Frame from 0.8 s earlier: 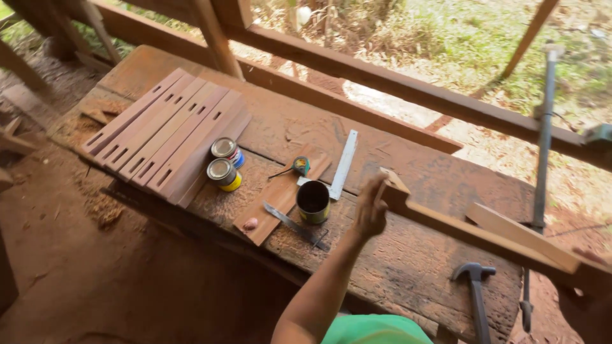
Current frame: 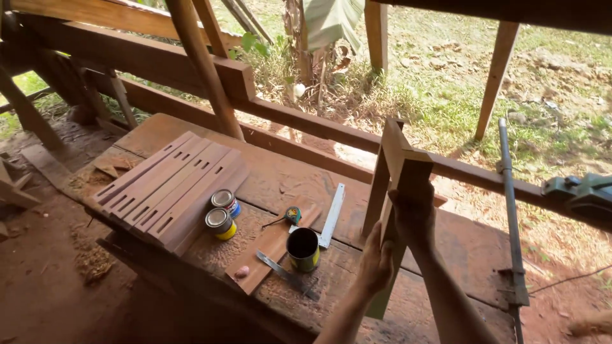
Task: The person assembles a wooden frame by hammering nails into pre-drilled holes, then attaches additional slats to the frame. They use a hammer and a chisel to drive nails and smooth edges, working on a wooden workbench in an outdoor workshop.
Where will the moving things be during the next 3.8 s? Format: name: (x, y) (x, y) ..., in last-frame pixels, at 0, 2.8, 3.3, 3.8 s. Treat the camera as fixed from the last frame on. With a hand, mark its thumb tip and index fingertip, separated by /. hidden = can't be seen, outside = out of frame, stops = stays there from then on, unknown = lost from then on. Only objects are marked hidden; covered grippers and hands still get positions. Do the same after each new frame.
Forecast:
U-shaped wooden frame: (396, 201) outside outside (495, 297)
left hand: (387, 244)/(379, 224) (477, 325)/(486, 274) (431, 327)/(434, 333) (534, 270)/(541, 274)

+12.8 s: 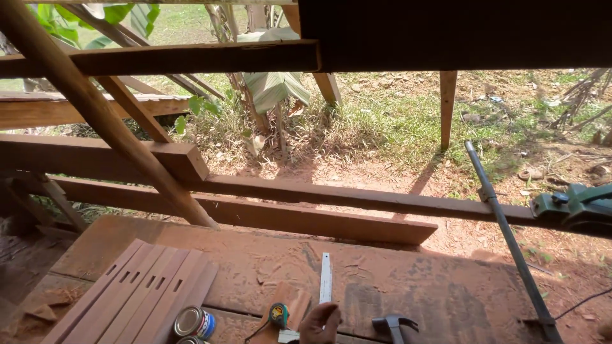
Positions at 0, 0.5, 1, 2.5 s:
claw hammer: (396, 332) (468, 244) (559, 91) (464, 336)
left hand: (337, 316)/(335, 308) (382, 104)/(382, 121) (468, 32)/(470, 28) (276, 329)/(274, 322)

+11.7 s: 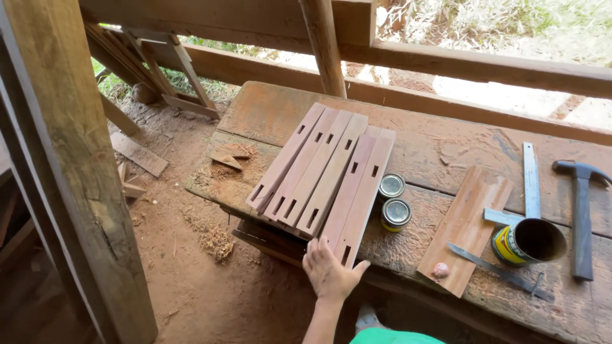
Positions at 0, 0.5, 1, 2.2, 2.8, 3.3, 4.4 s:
mortised wooden leg: (347, 194) (345, 195) (465, 215) outside outside stops
mortised wooden leg: (367, 200) (365, 200) (499, 226) outside outside outside outside
left hand: (367, 259)/(324, 233) (367, 229)/(332, 197) (449, 257)/(464, 248) outside outside outside outside

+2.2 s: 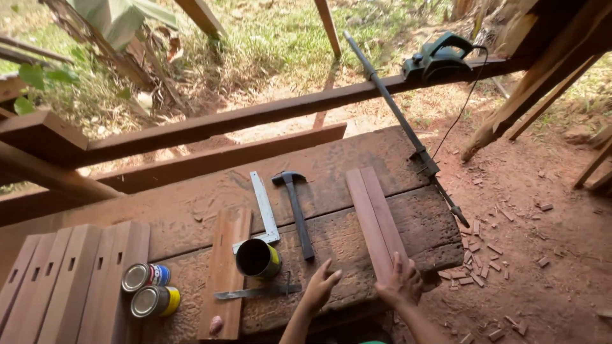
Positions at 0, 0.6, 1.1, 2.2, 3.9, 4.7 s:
mortised wooden leg: (368, 226) (355, 216) (355, 216) (355, 216) hidden hidden
mortised wooden leg: (385, 223) (375, 209) (372, 216) (387, 205) hidden hidden
left hand: (339, 275)/(331, 263) (357, 285)/(349, 268) (354, 330)/(354, 328) outside outside outside
right hand: (377, 284)/(400, 252) (389, 265)/(404, 244) (474, 334)/(476, 320) (420, 273)/(427, 239) outside outside

